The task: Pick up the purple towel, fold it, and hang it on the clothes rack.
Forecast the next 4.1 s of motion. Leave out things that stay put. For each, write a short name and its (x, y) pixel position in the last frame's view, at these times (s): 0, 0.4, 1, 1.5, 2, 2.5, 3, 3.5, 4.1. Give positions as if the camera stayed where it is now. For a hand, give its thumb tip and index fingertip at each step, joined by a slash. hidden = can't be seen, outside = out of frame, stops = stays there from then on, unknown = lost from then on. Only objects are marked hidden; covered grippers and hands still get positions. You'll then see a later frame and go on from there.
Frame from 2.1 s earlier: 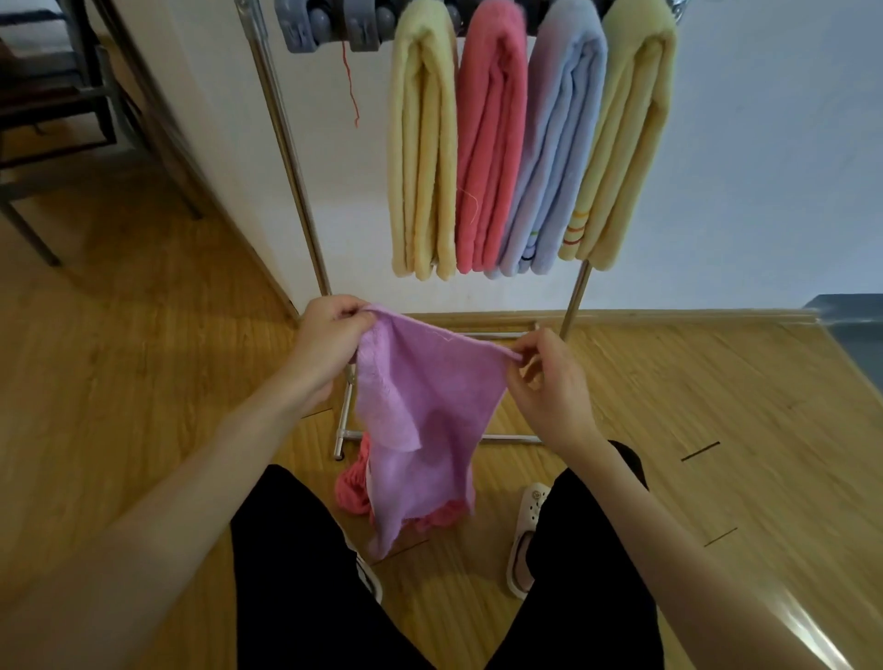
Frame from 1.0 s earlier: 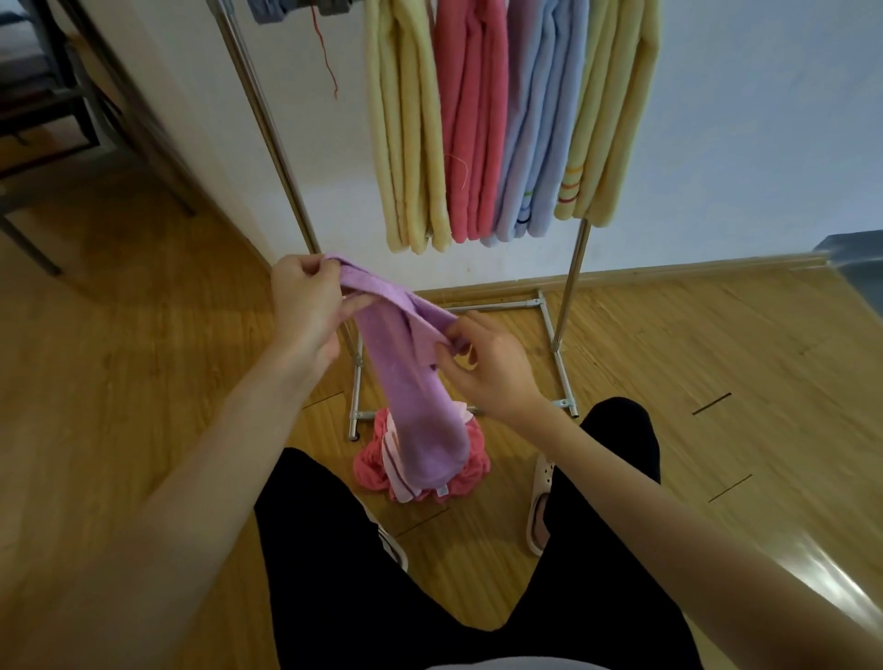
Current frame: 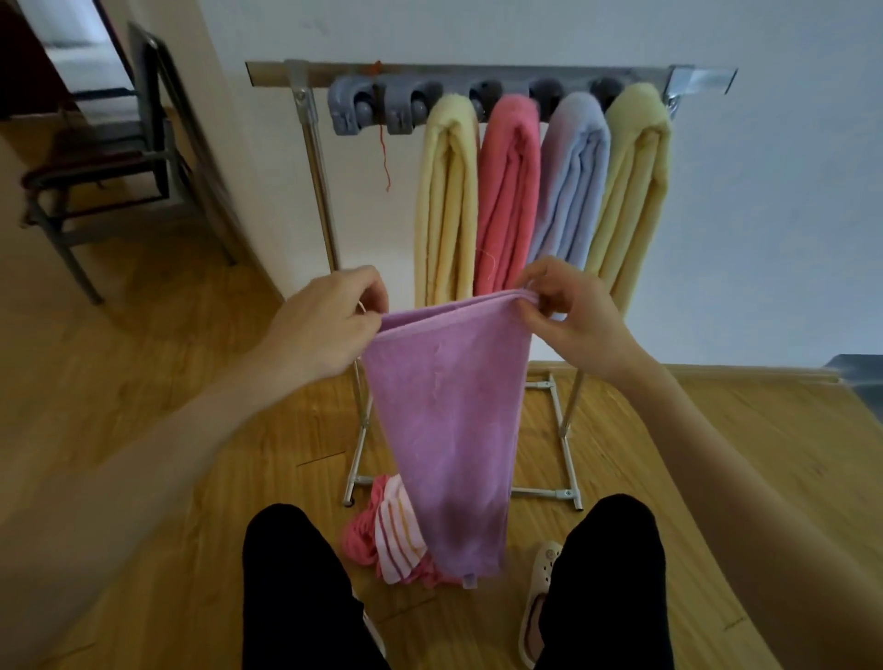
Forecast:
purple towel: (453, 421) (466, 450) (468, 455) (451, 442) (450, 444) (459, 423) (440, 408) (455, 407) (419, 386)
left hand: (380, 308)/(390, 309) (422, 392)/(476, 383) (462, 395)/(460, 390) (463, 334)/(458, 336) (472, 324)/(456, 322) (468, 306)/(465, 289) (426, 417)/(408, 366) (429, 425)/(428, 424) (466, 354)/(441, 358)
right hand: (521, 301)/(516, 292) (512, 322)/(500, 322) (501, 317)/(489, 309) (486, 316)/(486, 313) (484, 320)/(468, 311) (498, 308)/(478, 285) (468, 298)/(458, 278) (579, 321)/(579, 310) (513, 438)/(505, 415)

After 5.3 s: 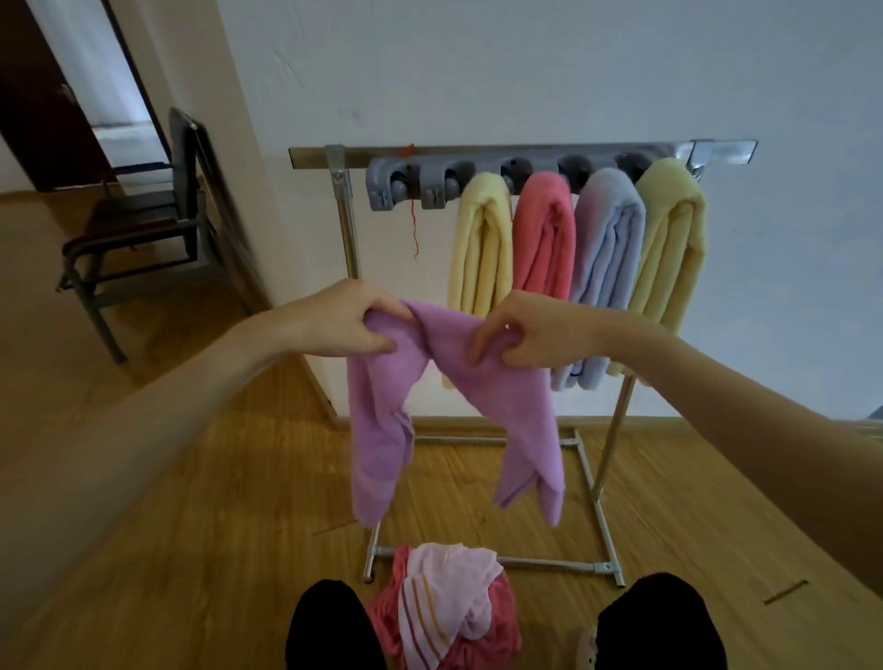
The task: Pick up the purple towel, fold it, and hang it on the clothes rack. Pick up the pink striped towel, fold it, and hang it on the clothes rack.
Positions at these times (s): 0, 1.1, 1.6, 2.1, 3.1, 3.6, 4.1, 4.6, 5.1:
purple towel: (448, 345) (350, 184) (370, 241) (395, 304) (445, 357) stops
light pink striped towel: (447, 597) (447, 597) (447, 597) (447, 597) (447, 597) (447, 597) (447, 597) (440, 565) (474, 550)
left hand: (404, 341)/(428, 322) (413, 189)/(424, 155) (412, 238)/(427, 211) (429, 337)/(406, 317) (404, 428)/(404, 421) (405, 563)/(404, 562) (408, 583)/(406, 581) (431, 564)/(421, 563) (451, 492)/(449, 486)
right hand: (510, 350)/(466, 365) (427, 246)/(445, 193) (437, 279)/(444, 237) (436, 310)/(459, 276) (449, 415)/(450, 399) (459, 571)/(454, 555) (432, 587)/(421, 563) (439, 561)/(450, 571) (464, 509)/(487, 516)

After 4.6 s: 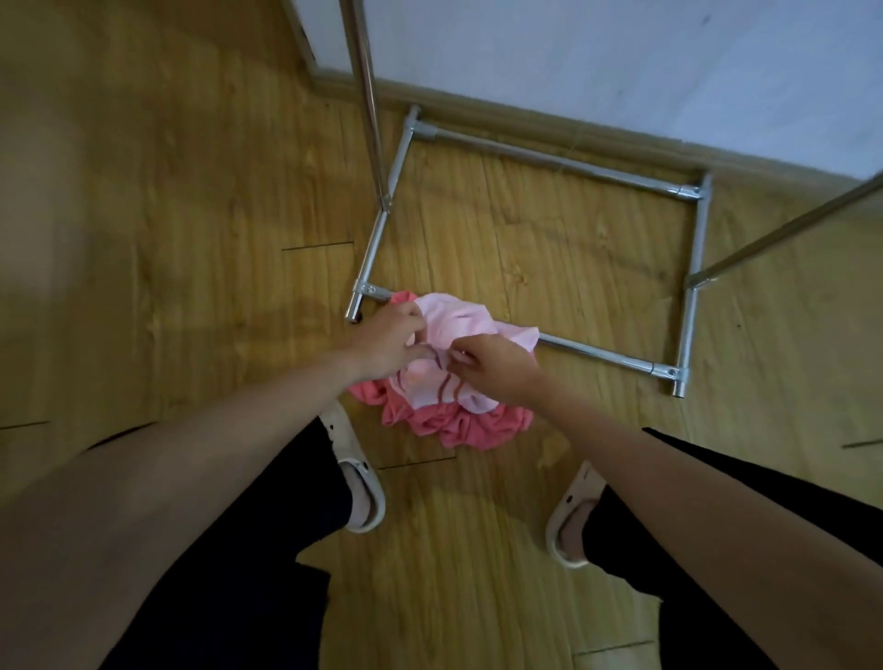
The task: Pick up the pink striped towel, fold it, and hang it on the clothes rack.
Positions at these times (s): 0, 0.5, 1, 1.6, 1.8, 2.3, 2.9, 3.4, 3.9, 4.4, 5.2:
light pink striped towel: (448, 348) (555, 475) hidden hidden hidden outside outside hidden outside hidden hidden
left hand: (434, 354)/(419, 347) (532, 330)/(534, 317) unknown
right hand: (449, 356)/(463, 376) (559, 388)/(643, 446) unknown

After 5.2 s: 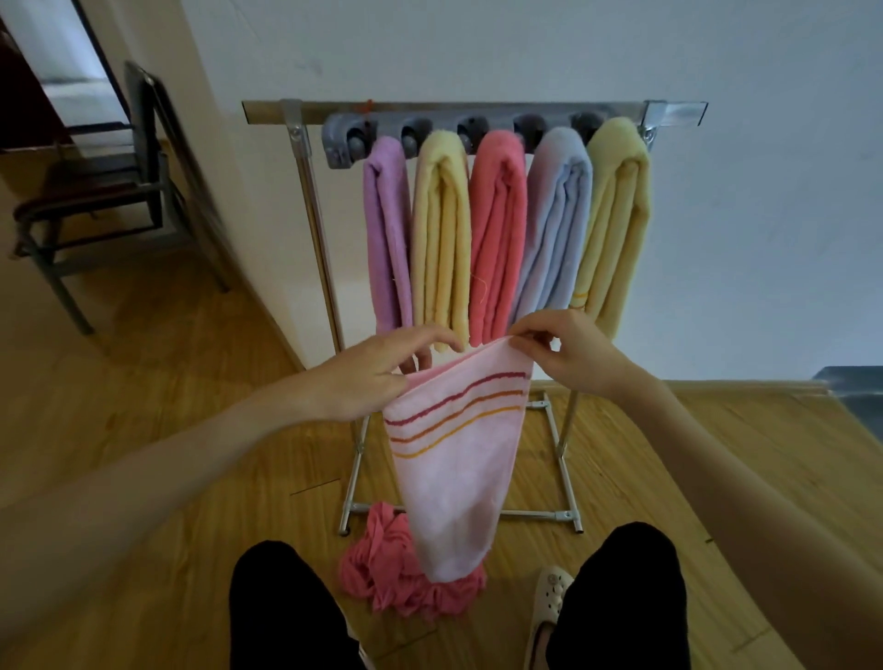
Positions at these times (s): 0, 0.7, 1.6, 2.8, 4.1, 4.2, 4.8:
light pink striped towel: (457, 449) (479, 491) (457, 459) (459, 450) (430, 495) (418, 496) (433, 440)
left hand: (443, 376)/(466, 352) (458, 435)/(467, 437) (482, 359)/(481, 349) (449, 458)/(429, 412) (463, 440)/(460, 447) (462, 447)/(459, 450) (400, 422)/(406, 412)
right hand: (516, 339)/(505, 339) (495, 360)/(487, 362) (486, 347)/(479, 344) (483, 346)/(471, 333) (499, 466)/(480, 434) (484, 475)/(456, 438) (492, 410)/(503, 412)

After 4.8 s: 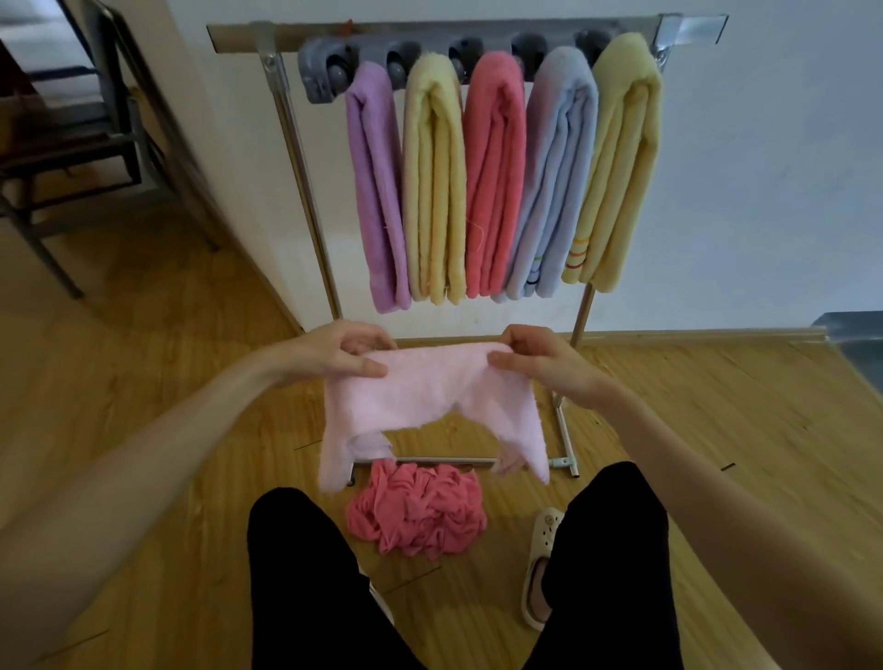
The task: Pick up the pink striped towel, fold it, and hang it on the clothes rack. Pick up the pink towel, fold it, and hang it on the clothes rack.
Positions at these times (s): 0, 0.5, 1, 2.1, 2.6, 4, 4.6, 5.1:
light pink striped towel: (430, 390) (345, 191) (364, 86) (350, 146) (372, 166) (351, 213) (386, 187) (386, 187)
left hand: (395, 373)/(402, 363) (328, 230)/(357, 234) (273, 76)/(294, 12) (349, 170)/(347, 124) (332, 237)/(324, 234) (337, 255)/(325, 241) (380, 400)/(375, 379) (385, 485)/(380, 477)
right hand: (490, 359)/(501, 361) (455, 242)/(428, 250) (409, 73)/(376, 18) (406, 165)/(391, 120) (418, 240)/(428, 232) (395, 269)/(394, 249) (443, 395)/(435, 369) (445, 487)/(436, 472)

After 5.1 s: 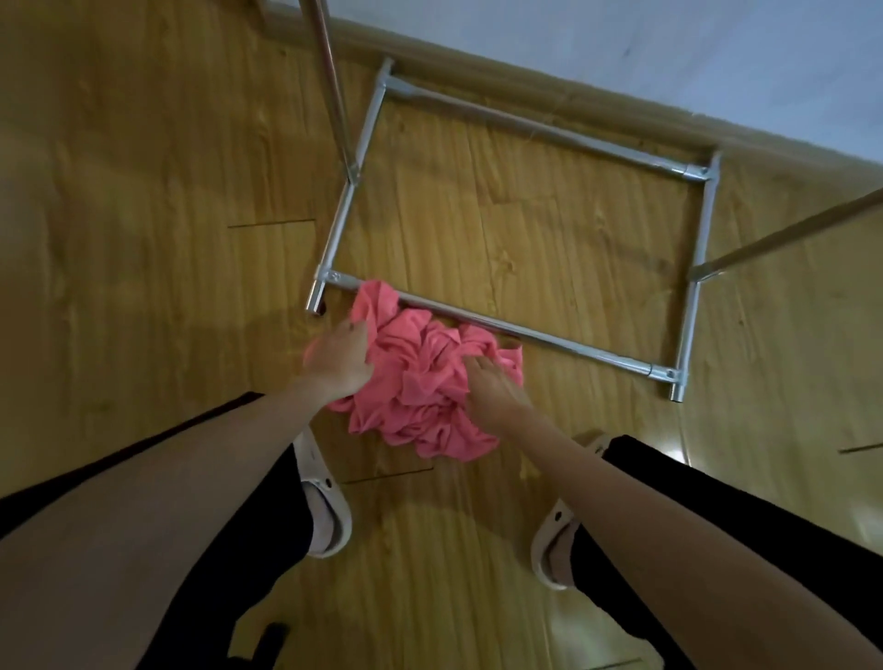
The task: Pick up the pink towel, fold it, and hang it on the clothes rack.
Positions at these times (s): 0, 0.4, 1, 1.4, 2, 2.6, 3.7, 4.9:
coral pink towel: (417, 376) (406, 376) (395, 376) (423, 432) hidden hidden hidden hidden
left hand: (370, 356)/(365, 336) (371, 302)/(399, 280) (393, 309)/(388, 302) (432, 331)/(431, 342) unknown
right hand: (475, 392)/(465, 356) (430, 356)/(419, 315) (391, 351)/(402, 313) (452, 378)/(450, 357) unknown

